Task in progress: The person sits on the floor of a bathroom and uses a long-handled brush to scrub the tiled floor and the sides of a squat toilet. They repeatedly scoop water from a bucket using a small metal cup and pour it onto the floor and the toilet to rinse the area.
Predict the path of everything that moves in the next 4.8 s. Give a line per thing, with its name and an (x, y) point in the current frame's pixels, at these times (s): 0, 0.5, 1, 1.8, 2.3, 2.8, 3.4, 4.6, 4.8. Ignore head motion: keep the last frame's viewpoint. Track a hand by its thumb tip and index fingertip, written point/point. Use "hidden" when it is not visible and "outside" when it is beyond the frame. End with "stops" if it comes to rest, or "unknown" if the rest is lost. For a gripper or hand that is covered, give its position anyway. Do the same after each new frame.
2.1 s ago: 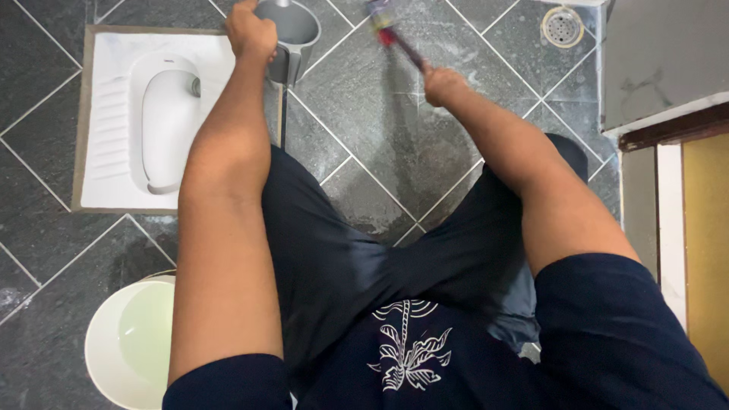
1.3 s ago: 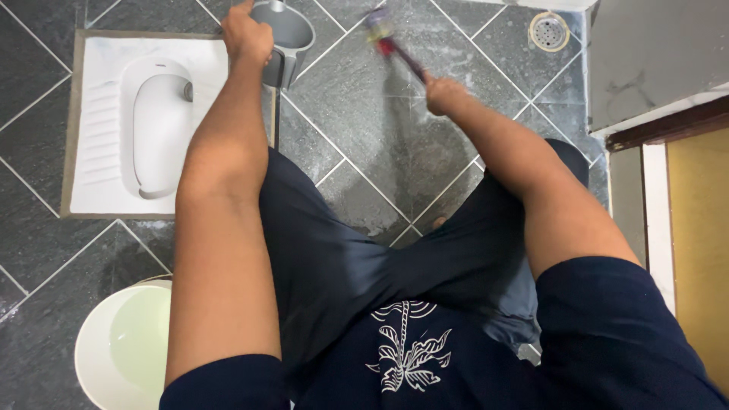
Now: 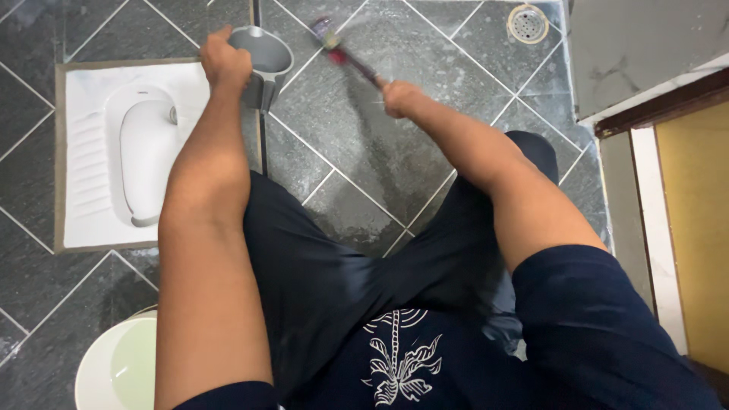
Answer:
long-handled maroon and red brush: (346, 56) (473, 51) (322, 82) (327, 67) (324, 78) (337, 68) (318, 103) (313, 49) (370, 23)
right hand: (392, 101)/(381, 73) (448, 87)/(448, 84) (381, 108)/(361, 91) (379, 102)/(368, 82) (380, 108)/(366, 88) (395, 104)/(381, 85) (384, 119)/(365, 102) (365, 78)/(351, 60) (387, 61)/(390, 47)

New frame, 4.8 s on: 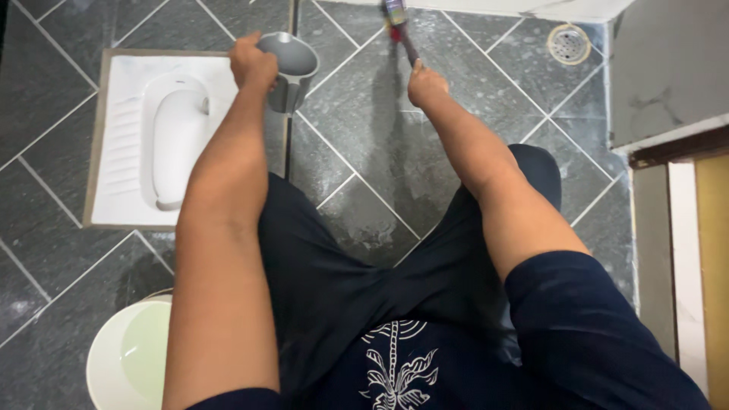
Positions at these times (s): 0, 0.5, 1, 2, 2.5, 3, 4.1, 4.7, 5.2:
long-handled maroon and red brush: (403, 35) (353, 106) (425, 57) (421, 63) (415, 57) (345, 102) (423, 64) (383, 78) (397, 65)
right hand: (416, 75)/(421, 61) (410, 134)/(404, 120) (440, 111)/(445, 83) (442, 113)/(442, 86) (440, 109)/(440, 83) (397, 128)/(385, 105) (436, 113)/(437, 87) (411, 131)/(413, 102) (426, 115)/(429, 85)

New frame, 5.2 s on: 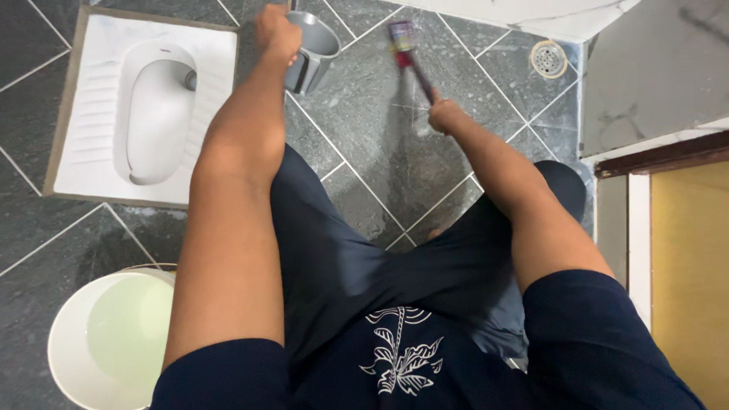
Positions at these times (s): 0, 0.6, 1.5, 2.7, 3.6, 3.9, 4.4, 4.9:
grey mug with handle: (312, 49) (307, 61) (312, 63) (334, 66) (410, 63) (430, 67) (446, 71) (444, 70)
long-handled maroon and red brush: (411, 61) (348, 55) (435, 43) (407, 70) (434, 43) (512, 50) (499, 38) (482, 41)
left hand: (285, 26)/(291, 15) (282, 39)/(284, 40) (287, 36)/(294, 39) (310, 39)/(318, 22) (401, 28)/(408, 28) (422, 34)/(432, 27) (442, 44)/(448, 30) (436, 44)/(450, 25)
right hand: (435, 112)/(440, 84) (395, 104)/(385, 77) (433, 95)/(440, 68) (444, 113)/(436, 91) (461, 90)/(459, 80) (492, 95)/(494, 95) (520, 84)/(520, 71) (512, 83)/(511, 69)

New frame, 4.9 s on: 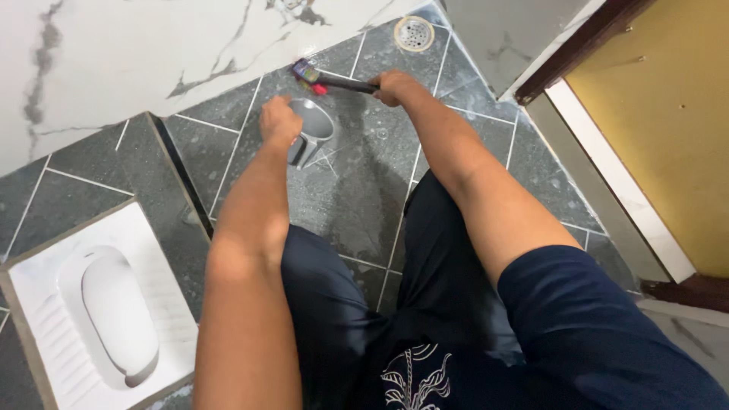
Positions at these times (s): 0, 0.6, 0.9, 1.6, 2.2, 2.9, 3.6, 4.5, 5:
grey mug with handle: (311, 130) (312, 124) (314, 125) (318, 123) (284, 134) (289, 136) (284, 135) (274, 139) (279, 142)
long-handled maroon and red brush: (330, 81) (395, 31) (423, 23) (326, 152) (431, 73) (373, 77) (422, 53) (379, 72) (310, 100)
left hand: (289, 116)/(290, 93) (292, 111)/(290, 85) (291, 113)/(290, 88) (297, 103)/(299, 90) (259, 118)/(266, 105) (263, 123)/(267, 103) (257, 121)/(261, 105) (249, 123)/(251, 108) (253, 125)/(254, 114)
right hand: (378, 96)/(370, 86) (392, 65)/(391, 66) (407, 47)/(408, 46) (367, 123)/(362, 119) (464, 98)/(465, 100) (393, 114)/(392, 112) (432, 91)/(433, 93) (409, 106)/(411, 104) (361, 123)/(358, 112)

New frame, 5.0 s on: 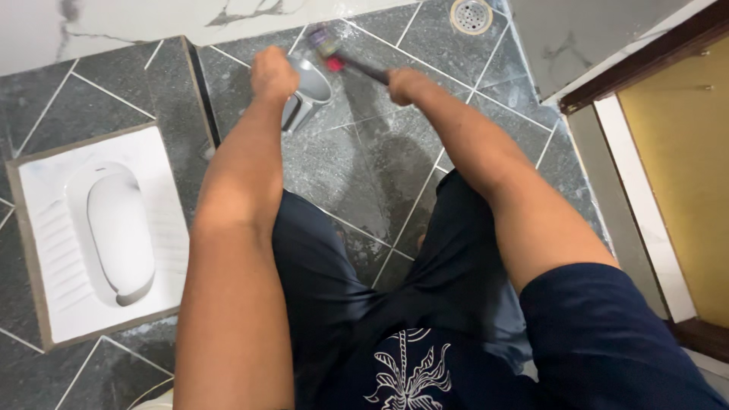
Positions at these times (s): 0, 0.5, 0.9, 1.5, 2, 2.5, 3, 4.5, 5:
grey mug with handle: (306, 93) (309, 95) (307, 97) (305, 92) (308, 108) (298, 123) (291, 102) (281, 89) (281, 90)
long-handled maroon and red brush: (344, 59) (346, 44) (334, 49) (425, 46) (376, 54) (421, 39) (426, 40) (301, 141) (400, 53)
left hand: (283, 70)/(286, 60) (283, 73)/(287, 64) (285, 76)/(287, 66) (282, 69)/(289, 66) (291, 76)/(287, 69) (285, 91)/(281, 81) (272, 72)/(271, 66) (254, 63)/(250, 54) (255, 68)/(253, 59)
right hand: (390, 93)/(389, 82) (370, 99)/(368, 91) (381, 86)/(374, 70) (448, 90)/(449, 90) (426, 90)/(420, 76) (443, 84)/(446, 74) (433, 89)/(435, 82) (383, 150)/(367, 142) (433, 110)/(436, 110)

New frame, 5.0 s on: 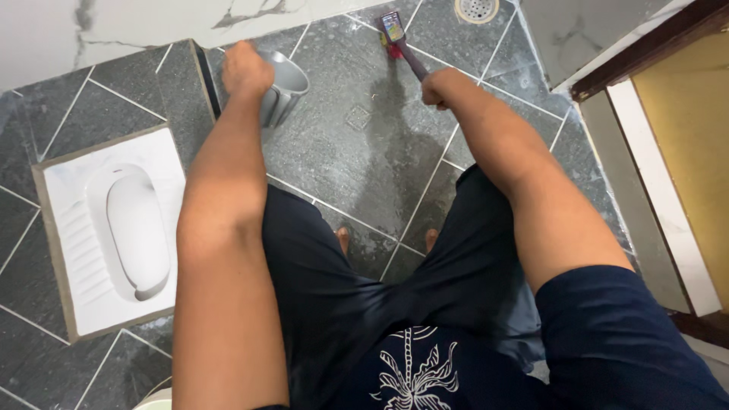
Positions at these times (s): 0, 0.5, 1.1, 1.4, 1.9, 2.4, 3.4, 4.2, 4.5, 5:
grey mug with handle: (284, 87) (285, 91) (283, 92) (289, 93) (286, 96) (276, 103) (270, 108) (267, 109) (272, 107) (261, 110)
long-handled maroon and red brush: (402, 46) (312, 128) (484, 47) (423, 53) (316, 125) (408, 49) (401, 30) (414, 21) (330, 55) (335, 52)
left hand: (257, 66)/(255, 56) (257, 62)/(257, 56) (258, 65)/(257, 57) (265, 68)/(261, 60) (260, 69)/(257, 61) (250, 76)/(246, 68) (241, 76)/(236, 69) (234, 79)/(231, 74) (244, 77)/(238, 69) (234, 84)/(228, 74)
right hand: (437, 103)/(440, 103) (392, 126)/(381, 123) (501, 88)/(502, 89) (438, 101)/(445, 102) (374, 134)/(381, 122) (412, 98)/(422, 99) (383, 90)/(391, 80) (402, 76)/(406, 77) (371, 99)/(375, 96) (386, 82)/(389, 79)

